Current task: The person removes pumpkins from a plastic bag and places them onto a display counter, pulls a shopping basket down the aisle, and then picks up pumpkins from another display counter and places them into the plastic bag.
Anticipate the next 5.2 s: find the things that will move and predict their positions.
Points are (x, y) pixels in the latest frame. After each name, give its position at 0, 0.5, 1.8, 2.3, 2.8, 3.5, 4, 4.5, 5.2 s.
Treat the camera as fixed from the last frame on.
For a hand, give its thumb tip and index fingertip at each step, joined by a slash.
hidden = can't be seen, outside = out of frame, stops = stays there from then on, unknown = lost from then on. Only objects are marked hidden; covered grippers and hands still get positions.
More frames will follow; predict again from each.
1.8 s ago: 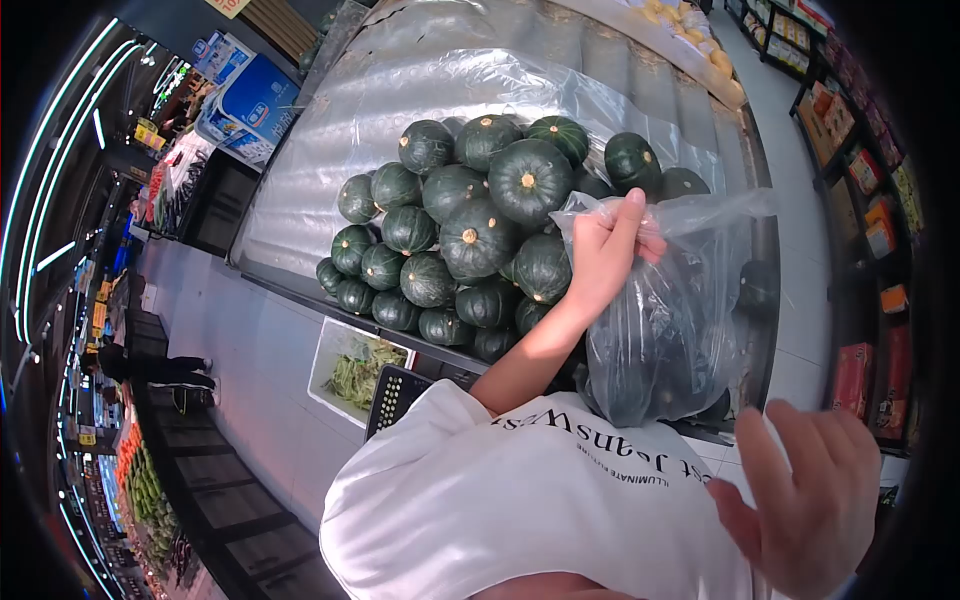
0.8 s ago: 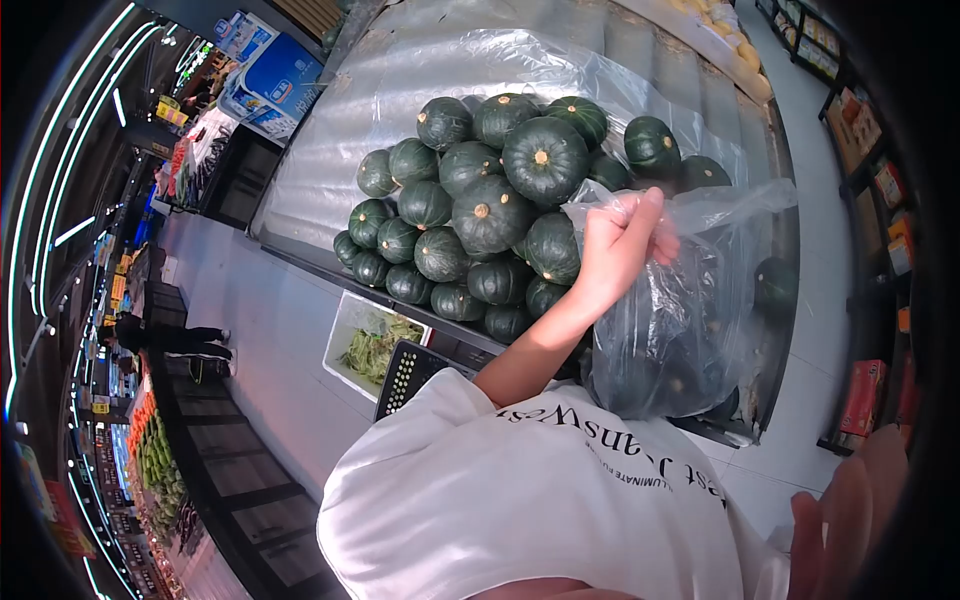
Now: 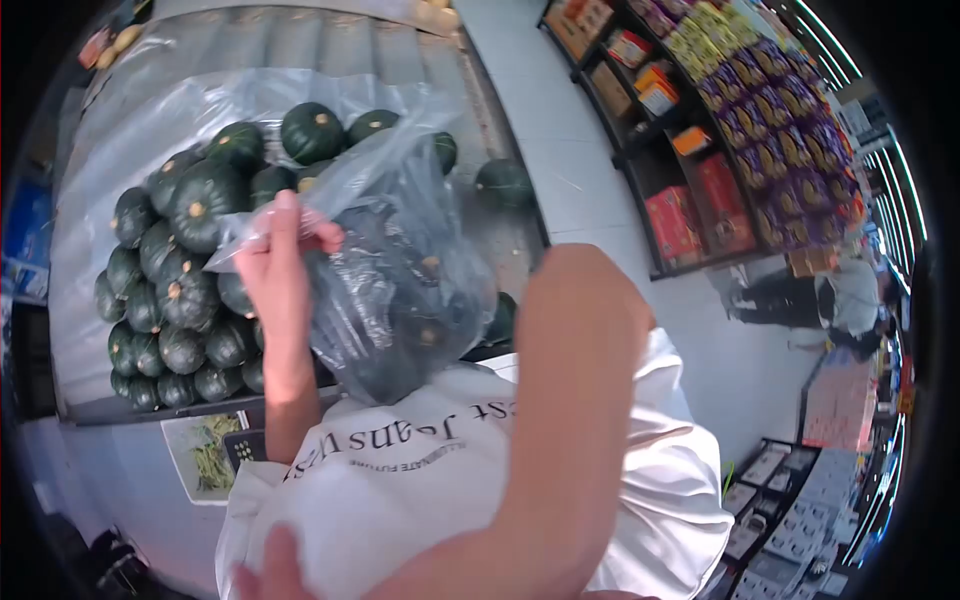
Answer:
clear plastic bag: (393, 262) (385, 258) (371, 263) (354, 294) (394, 315) (409, 316) (380, 326) stops
dark green pumpkin: hidden hidden hidden hidden (410, 258) (410, 245) (355, 220) (316, 207) (352, 170)
left hand: (280, 195)/(321, 219) (284, 189)/(321, 217) (384, 316)/(387, 356) (305, 334)/(333, 355) (401, 259)/(389, 237) (392, 282)/(376, 221) (385, 275)/(316, 195) (256, 226)/(337, 206) (292, 180)/(373, 157)
right hand: (342, 583)/(261, 565) (388, 588)/outside (425, 78)/(430, 68) (381, 285)/(410, 272) (442, 323)/(454, 302) (423, 269)/(413, 213) (367, 231)/(372, 162) (414, 212)/(428, 164) (366, 190)/(382, 112)

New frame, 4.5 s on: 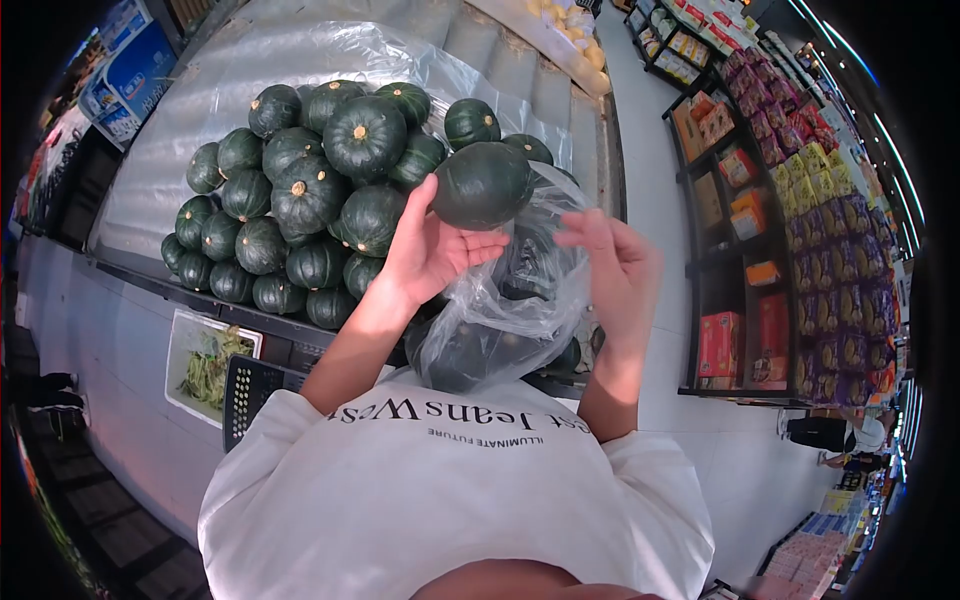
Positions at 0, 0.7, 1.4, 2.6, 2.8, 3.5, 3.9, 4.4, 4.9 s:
dark green pumpkin: (482, 186) (522, 173) (546, 198) (568, 217) (550, 225) (538, 225) (540, 224) (512, 171) (473, 207)
left hand: (426, 173)/(495, 194) (466, 155)/(533, 173) (552, 246)/(516, 155) (493, 148)/(513, 130) (494, 165)/(522, 156) (489, 182)/(485, 122) (540, 198)/(538, 162) (508, 194)/(504, 151) (450, 209)/(438, 180)
right hand: (573, 226)/(584, 198) (536, 193)/(572, 141) (601, 195)/(561, 166) (614, 201)/(578, 171) (621, 194)/(568, 154) (587, 185)/(537, 157) (576, 200)/(532, 175) (614, 187)/(572, 141) (481, 209)/(509, 148)

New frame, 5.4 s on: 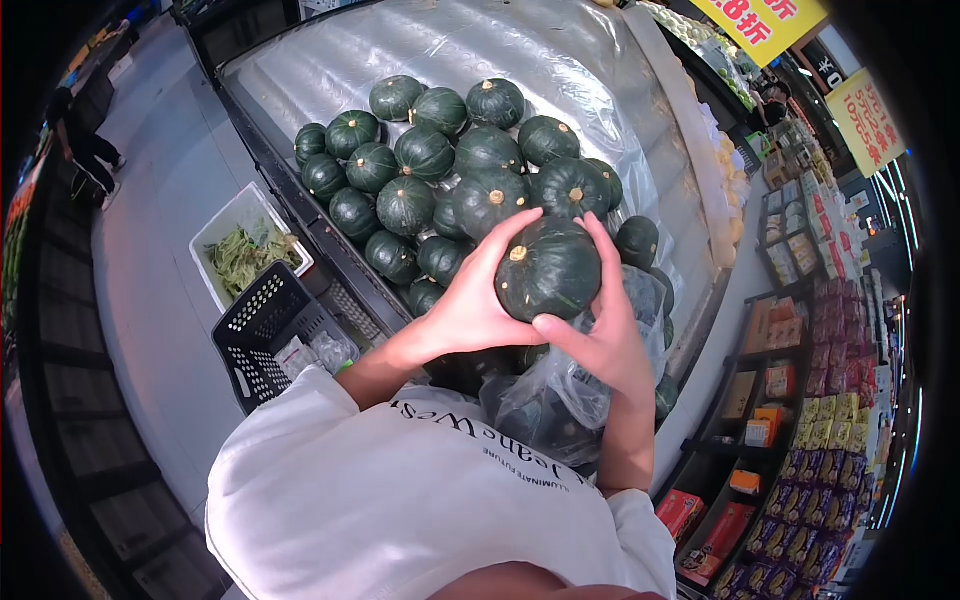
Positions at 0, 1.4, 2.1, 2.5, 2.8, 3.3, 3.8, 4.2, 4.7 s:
clear plastic bag: (562, 390) (562, 390) (562, 390) (562, 390) (594, 377) (574, 423) (573, 410) (571, 411) (605, 409)
dark green pumpkin: (547, 271) (613, 121) (607, 134) stops
dark green pumpkin: hidden hidden hidden hidden hidden hidden (599, 428) (597, 429) (658, 386)
left hand: (546, 333)/(540, 212) (590, 145)/(629, 97) (601, 127)/(626, 83) (589, 365)/(628, 349) (587, 417)/(612, 397) (602, 420)/(614, 405) (565, 441)/(607, 407) (573, 435)/(622, 407) (660, 365)/(662, 361)
right hand: (543, 320)/(587, 218) (598, 138)/(636, 107) (622, 158)/(661, 123) (657, 369)/(655, 324) (622, 430)/(624, 413) (601, 468)/(616, 440) (591, 441)/(624, 411) (578, 446)/(609, 417) (644, 401)/(692, 378)

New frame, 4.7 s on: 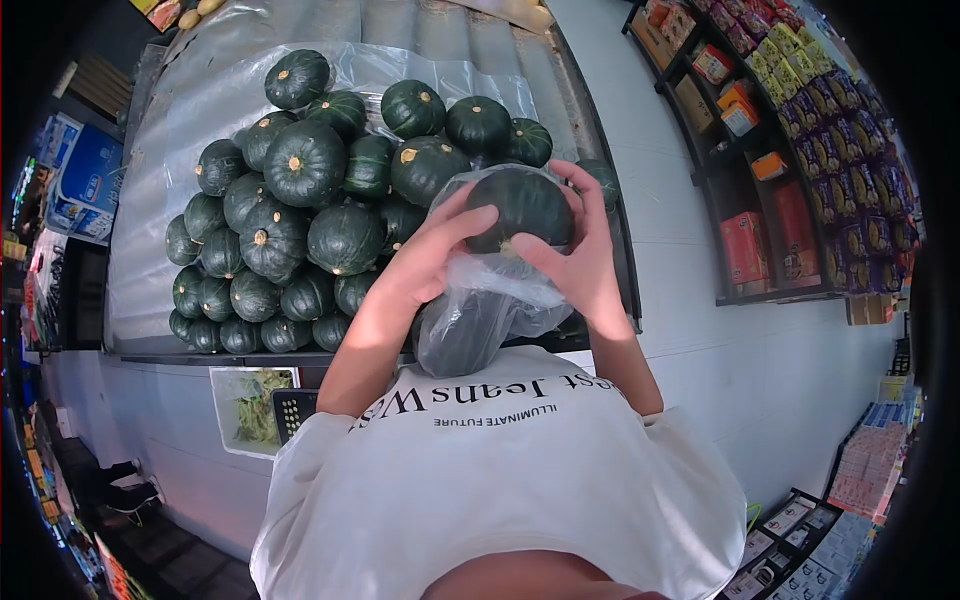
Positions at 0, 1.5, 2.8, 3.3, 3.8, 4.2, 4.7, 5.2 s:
clear plastic bag: (492, 285) (455, 310) stops
dark green pumpkin: (518, 213) (533, 195) (494, 216) (478, 225) (467, 212) (440, 207) (413, 123) (368, 45)
left hand: (487, 199)/(507, 182) (541, 226)/(547, 149) (441, 177)/(458, 130) (396, 180)/(445, 167) (376, 199)/(410, 150) (346, 197)/(384, 149) (441, 169)/(346, 67) (370, 91)/outside
right hand: (509, 246)/(550, 163) (575, 161)/(529, 146) (559, 162)/(494, 152) (555, 151)/(509, 118) (552, 166)/(497, 136) unknown

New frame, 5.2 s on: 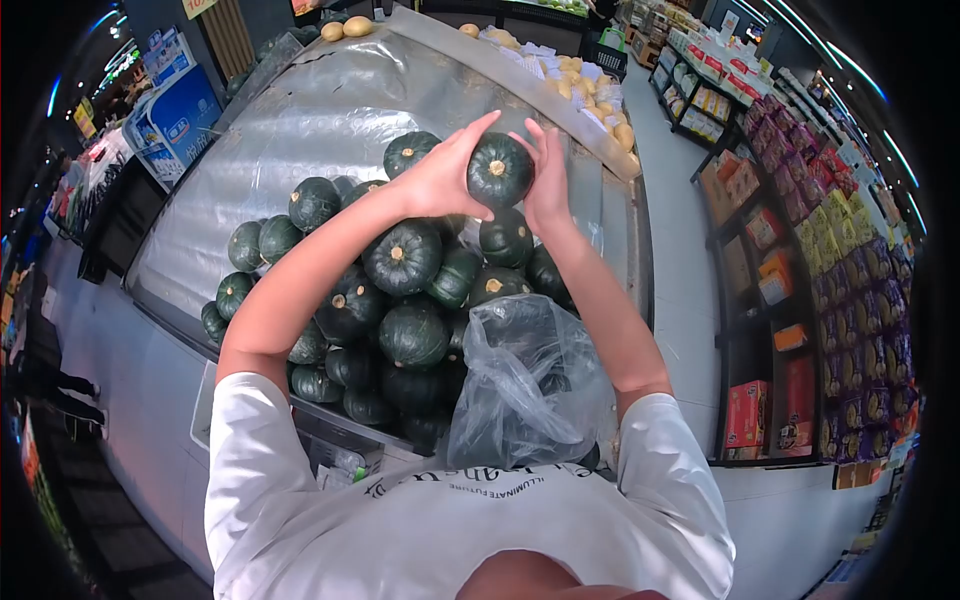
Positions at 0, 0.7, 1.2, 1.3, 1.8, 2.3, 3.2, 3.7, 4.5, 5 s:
clear plastic bag: (525, 382) (525, 382) (525, 382) (525, 382) (539, 384) (533, 398) (515, 429) (554, 377) (527, 343) (501, 338)
dark green pumpkin: hidden hidden hidden hidden hidden hidden (478, 454) (496, 408) (542, 396) (573, 400)
left hand: (487, 217)/(499, 114) (475, 213)/(470, 156) (468, 336)/(487, 287) (491, 415)/(506, 376) (507, 449)/(526, 395) (489, 471)/(500, 435) (479, 464)/(471, 410) (476, 437)/(489, 350) (519, 437)/(507, 353) (536, 411)/(536, 325)
right hand: (557, 129)/(525, 124) (498, 152)/(485, 163) (548, 187)/(551, 163) (555, 243)/(549, 209) (522, 420)/(519, 380) (492, 463)/(481, 433) (482, 486)/(486, 418) (584, 389)/(568, 397) (551, 406)/(559, 355) (619, 388)/(558, 361)

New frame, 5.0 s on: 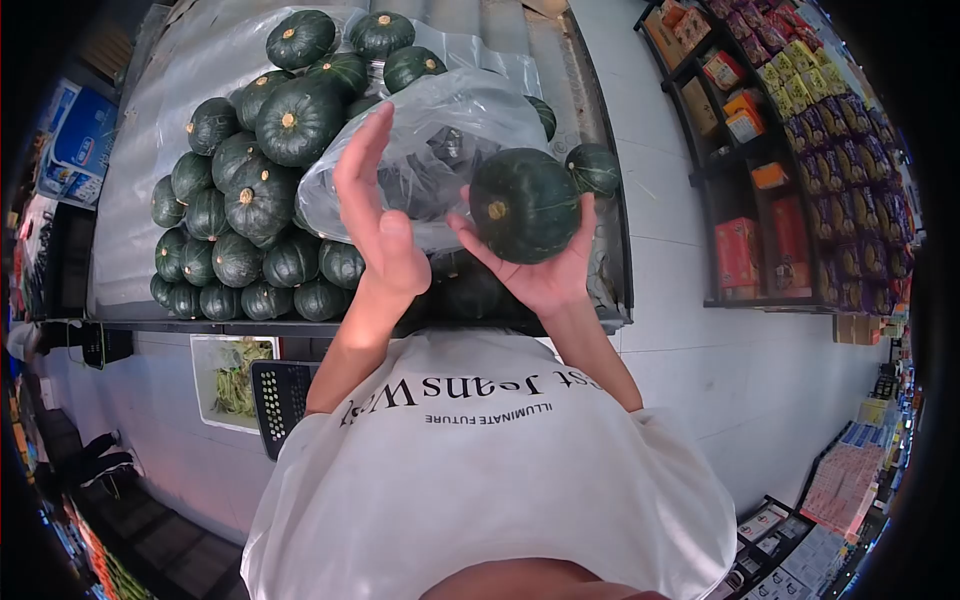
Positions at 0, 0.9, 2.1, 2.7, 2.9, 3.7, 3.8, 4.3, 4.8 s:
clear plastic bag: (420, 162) (458, 187) (458, 187) (458, 187) (458, 187) (466, 228) (463, 252) (411, 268) (384, 395)
dark green pumpkin: (523, 206) (416, 201) (495, 16) (465, 44) (462, 44) (451, 51) stops
left hand: (467, 218)/(439, 115) (334, 191)/(399, 157) (496, 39)/outside (451, 63)/(445, 35) (447, 67)/(441, 42) (423, 231)/(433, 190) (435, 258)/(432, 218) (275, 282)/(276, 263) (410, 389)/(394, 378)
right hand: (582, 187)/(494, 169) (443, 254)/(501, 122) (478, 47)/outside (455, 68)/(471, 29) (457, 67)/(463, 27) (493, 239)/(492, 165) (488, 243)/(473, 201) (505, 204)/(496, 166) (407, 450)/(366, 425)

